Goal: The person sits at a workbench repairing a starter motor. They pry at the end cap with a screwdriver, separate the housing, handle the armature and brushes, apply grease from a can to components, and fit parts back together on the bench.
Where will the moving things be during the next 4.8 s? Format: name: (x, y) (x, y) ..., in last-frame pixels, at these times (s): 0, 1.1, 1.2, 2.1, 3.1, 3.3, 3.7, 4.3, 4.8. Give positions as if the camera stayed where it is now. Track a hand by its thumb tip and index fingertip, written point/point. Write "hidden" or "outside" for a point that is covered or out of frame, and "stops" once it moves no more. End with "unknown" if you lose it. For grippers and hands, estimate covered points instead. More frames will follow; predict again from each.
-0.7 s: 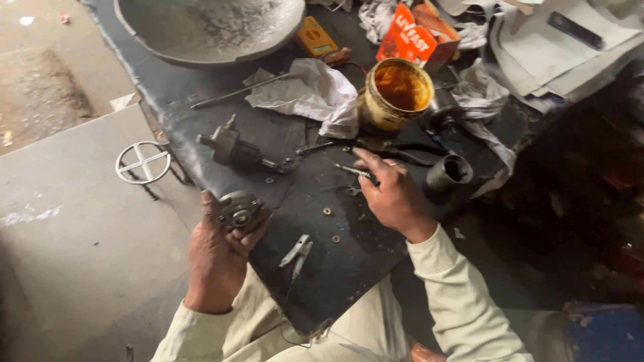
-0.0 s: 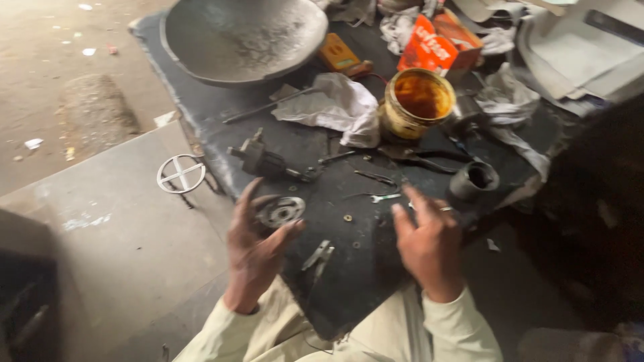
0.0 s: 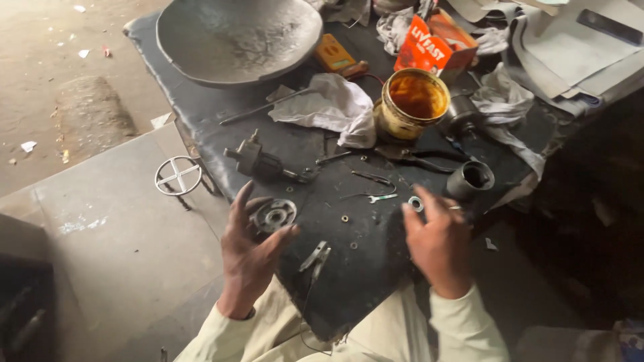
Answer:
round metal end cap: (275, 215) (316, 257) (316, 257) (324, 259) (348, 240) (367, 228) (411, 205) (414, 209) (395, 228)
motor armature with shaft: (261, 163) (261, 163) (261, 163) (261, 163) (261, 163) (261, 163) (287, 155) (259, 164) (251, 269)
shiny flat metal washer: (416, 204) (307, 255) (309, 257) (316, 260) (347, 240) (368, 228) (414, 204) (416, 209) (391, 231)
left hand: (300, 228)/(257, 182) (325, 295)/(280, 206) (323, 297)/(280, 207) (330, 294)/(286, 210) (360, 276)/(320, 196) (372, 262)/(334, 184) (296, 135)/(263, 131) (242, 144)/(256, 156) (222, 256)/(250, 253)
right hand: (401, 208)/(409, 189) (327, 265)/(310, 253) (331, 273)/(312, 260) (352, 270)/(317, 256) (375, 248)/(353, 232) (399, 241)/(371, 216) (431, 219)/(420, 200) (433, 222)/(425, 202) (412, 235)/(397, 221)

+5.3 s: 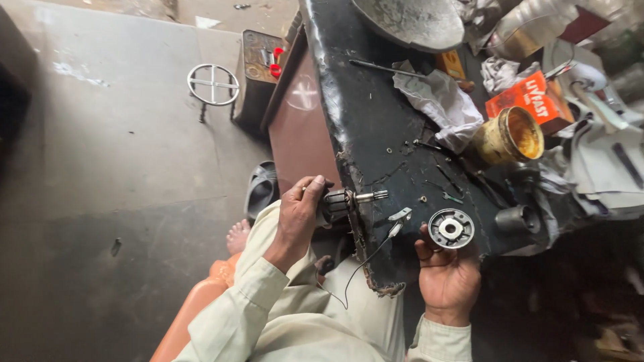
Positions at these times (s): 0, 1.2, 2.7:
round metal end cap: (451, 229) (435, 228) (445, 216)
motor armature with shaft: (340, 204) (359, 218) (336, 201)
cylindrical metal motor housing: (517, 220) (517, 220) (502, 251)
left hand: (320, 179)/(333, 186) (329, 188)/(353, 196) (292, 169)/(324, 162)
right hand: (469, 236)/(457, 222) (465, 236)/(449, 221) (538, 261)/(502, 238)

